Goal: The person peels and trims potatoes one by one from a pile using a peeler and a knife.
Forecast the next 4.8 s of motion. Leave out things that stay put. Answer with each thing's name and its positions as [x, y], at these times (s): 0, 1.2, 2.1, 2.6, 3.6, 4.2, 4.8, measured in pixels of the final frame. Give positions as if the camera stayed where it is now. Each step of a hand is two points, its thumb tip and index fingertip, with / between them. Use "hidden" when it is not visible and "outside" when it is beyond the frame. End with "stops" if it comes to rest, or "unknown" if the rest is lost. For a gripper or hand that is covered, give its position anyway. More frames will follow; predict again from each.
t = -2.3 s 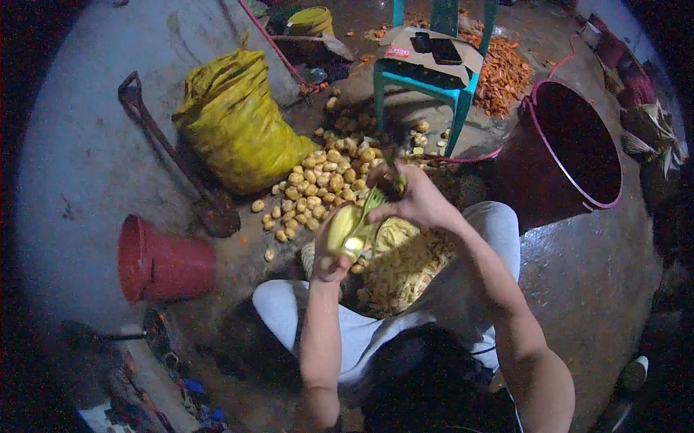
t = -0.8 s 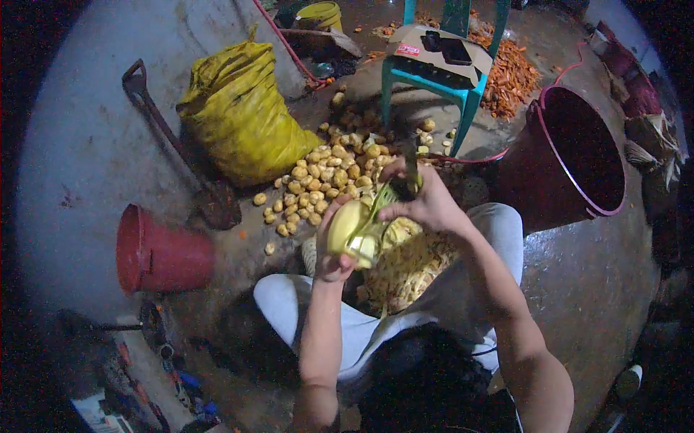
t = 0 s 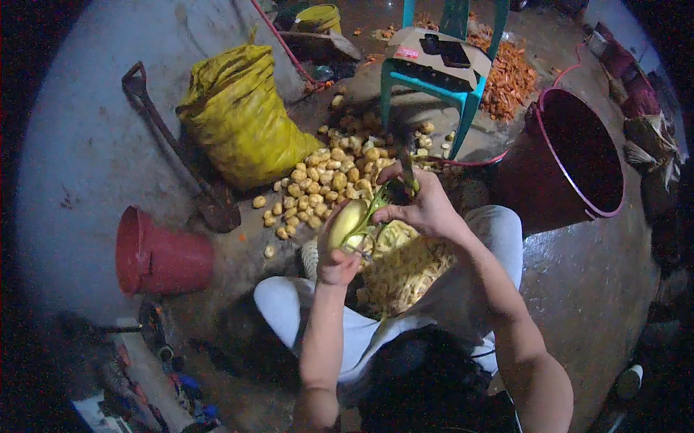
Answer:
green vegetable peeler: [371, 213] [366, 227] [385, 202] [392, 187] [391, 192] [368, 229] [374, 215]
green-handled knife: [408, 170] [389, 204] [414, 177] [424, 164] [425, 166] [385, 212] [405, 186]
large oblong potato: [347, 226] [353, 232] [364, 244] [364, 248] [355, 240] [352, 238] [345, 234]
left hand: [330, 256]/[349, 201] [334, 212]/[357, 212] [350, 220]/[366, 224] [352, 222]/[376, 227] [339, 217]/[365, 217] [333, 215]/[354, 214] [322, 217]/[343, 208]
right hand: [376, 220]/[385, 179] [375, 219]/[376, 200] [406, 185]/[398, 172] [416, 179]/[408, 154] [412, 187]/[405, 164] [391, 221]/[371, 202] [396, 199]/[388, 187]

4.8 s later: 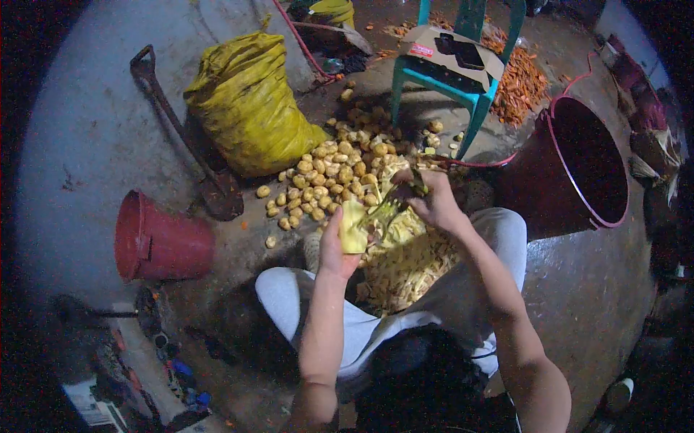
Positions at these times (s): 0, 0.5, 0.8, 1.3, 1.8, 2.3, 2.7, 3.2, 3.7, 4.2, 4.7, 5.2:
green vegetable peeler: [384, 210] [390, 193] [389, 198] [398, 218] stops
green-handled knife: [419, 182] [425, 167] [420, 178] [400, 188] [369, 190] [372, 192] [385, 193] [400, 193] [417, 173] [407, 208] [402, 186] [394, 194]
large oblong potato: [354, 227] [347, 227] [357, 233] [352, 212] [367, 212] [372, 215] [362, 221] [354, 224] [349, 230] [373, 247] [362, 243] [370, 243]
peeled potato half: hidden hidden hidden hidden hidden hidden hidden [373, 204] [399, 200] [382, 219] [369, 209] [381, 206]
left hand: [332, 209]/[353, 201] [324, 209]/[352, 200] [336, 213]/[360, 208] [332, 216]/[337, 200] [357, 230]/[347, 201] [353, 230]/[353, 204] [318, 207]/[361, 196] [343, 211]/[357, 192] [334, 222]/[354, 191] [371, 223]/[384, 213] [351, 215]/[359, 197] [368, 217]/[370, 197]
right hand: [408, 194]/[401, 182] [413, 182]/[407, 165] [410, 189]/[401, 167] [394, 195]/[398, 188] [366, 236]/[368, 213] [366, 240]/[367, 212] [358, 241]/[361, 226] [380, 217]/[389, 202] [406, 189]/[396, 192] [386, 221]/[379, 203] [389, 198]/[386, 196] [380, 218]/[381, 204]

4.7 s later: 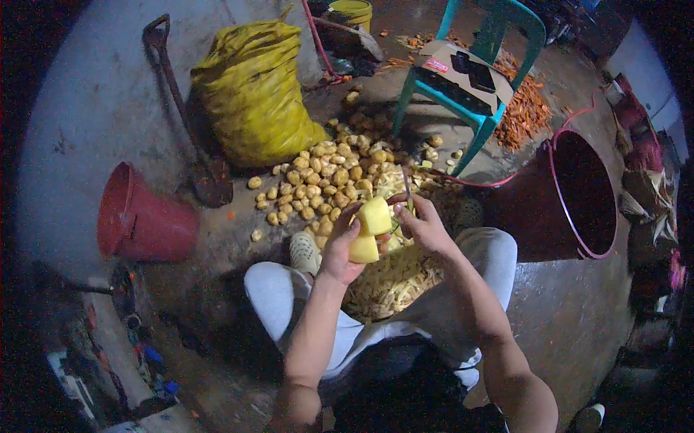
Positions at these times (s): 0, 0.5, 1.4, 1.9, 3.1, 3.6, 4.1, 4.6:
green-handled knife: [409, 197] [400, 203] [430, 192] [400, 207] [385, 218] [401, 223] [388, 230] [396, 218]
large oblong potato: [363, 249] [371, 249] [380, 217] [374, 220] [372, 226] [379, 231] [379, 234] [382, 237]
left hand: [357, 220]/[364, 202] [373, 224]/[375, 204] [378, 228]/[372, 201] [374, 231]/[363, 208] [387, 249]/[365, 206] [377, 251]/[363, 220] [377, 254]/[361, 226] [381, 257]/[377, 215]
right hand: [395, 207]/[391, 204] [384, 226]/[384, 212] [432, 206]/[427, 205] [391, 229]/[397, 216] [383, 234]/[382, 229] [387, 241]/[394, 228] [384, 263]/[396, 233] [382, 271]/[401, 232]

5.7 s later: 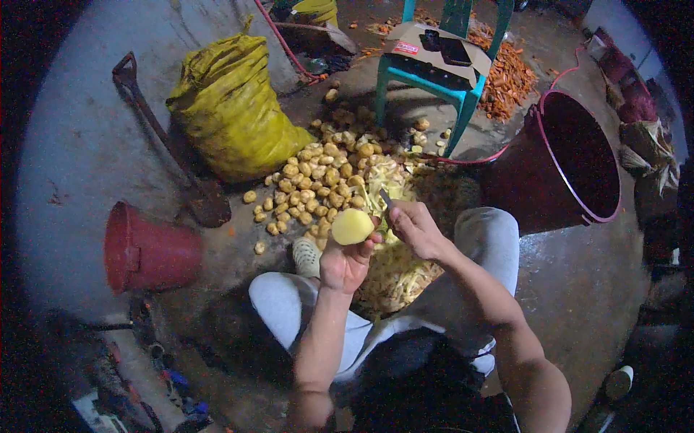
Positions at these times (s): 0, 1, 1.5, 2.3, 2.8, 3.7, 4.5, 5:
green vegetable peeler: hidden [388, 222] [388, 222] [388, 213] hidden hidden [407, 223] [391, 239]
green-handled knife: [387, 201] [527, 159] [421, 255] hidden hidden hidden [403, 195] [381, 221]
large oblong potato: [352, 227] [570, 118] hidden hidden hidden hidden hidden hidden
round potato: hidden hidden hidden hidden hidden [323, 175] [372, 228] [363, 222]
left hand: [332, 230]/[354, 211] [376, 228]/[382, 225] [312, 239]/[316, 233] [333, 246]/[330, 249] [289, 192]/[281, 191] [320, 182]/[318, 175] [380, 249]/[360, 212] [371, 240]/[341, 206]
right hand: [388, 211]/[393, 226] [573, 126]/[547, 121] [409, 234]/[410, 230] [384, 218]/[387, 205] [428, 206]/[421, 198] [407, 199]/[391, 183] [415, 201]/[407, 195] [397, 236]/[393, 214]

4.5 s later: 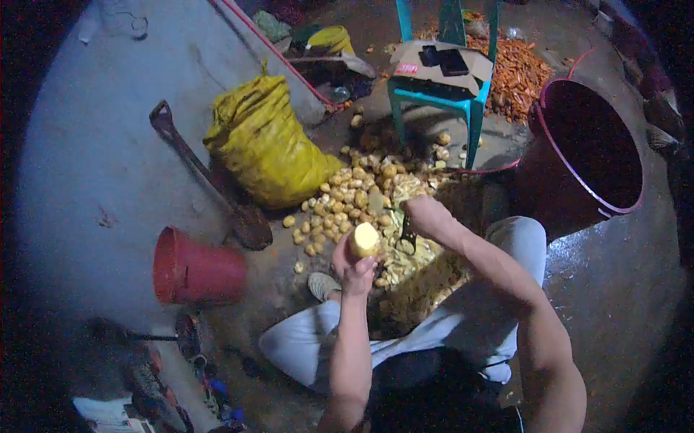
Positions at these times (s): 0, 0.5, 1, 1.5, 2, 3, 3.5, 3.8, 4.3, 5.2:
green vegetable peeler: [408, 235] [386, 250] [387, 247] [387, 244] [399, 236] hidden hidden [387, 243] [391, 242] hidden
green-handled knife: [403, 210] [378, 234] [391, 230] [383, 228] [389, 225] [380, 239] [374, 246] [382, 223] [385, 226] [383, 237]
round potato: [364, 240] [353, 235] [369, 231] [345, 241] [353, 245] [361, 240] [356, 235] [358, 237] [368, 238] [357, 232]
left hand: [368, 257]/[356, 227] [358, 249]/[336, 223] [373, 248]/[350, 222] [343, 242]/[335, 225] [363, 252]/[344, 233] [365, 252]/[347, 229] [370, 250]/[342, 225] [367, 249]/[342, 228] [374, 249]/[348, 224] [362, 245]/[342, 225]
right hand: [415, 214]/[408, 209] [393, 247]/[389, 227] [399, 236]/[395, 223] [396, 240]/[391, 220] [404, 238]/[397, 215] [397, 239]/[384, 226] [397, 240]/[381, 228] [391, 257]/[387, 234] [395, 254]/[391, 233] [397, 242]/[381, 225]

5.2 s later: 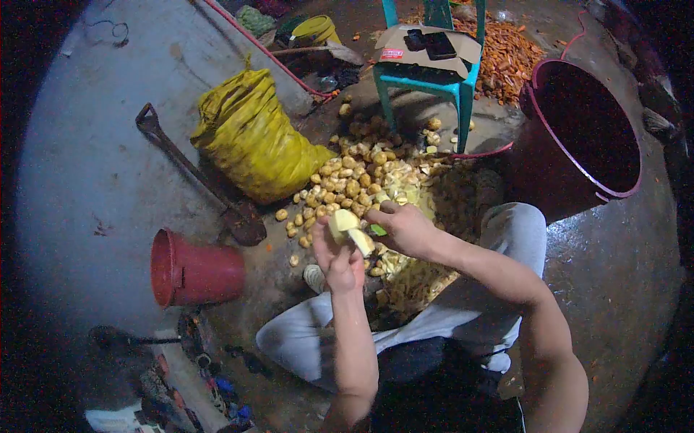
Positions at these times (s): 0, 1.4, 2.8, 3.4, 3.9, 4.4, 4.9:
green vegetable peeler: hidden [375, 237] hidden [379, 210] [394, 172] [391, 177] [389, 186]
green-handled knife: [371, 228] [374, 217] [368, 238] [402, 175] [419, 144] [416, 150] [411, 155]
round potato: [344, 225] [343, 226] [345, 228] [366, 236] [365, 242] stops
left hand: [349, 239]/[328, 218] [352, 236]/[328, 214] [352, 244]/[329, 219] [366, 255]/[350, 221] [364, 260]/[354, 224] [360, 260]/[345, 224] [365, 253]/[351, 221]
right hand: [386, 233]/[369, 217] [388, 240]/[377, 219] [383, 238]/[374, 218] [385, 219]/[385, 183] [398, 183]/[404, 154] [394, 187]/[400, 158] [390, 194]/[395, 167]

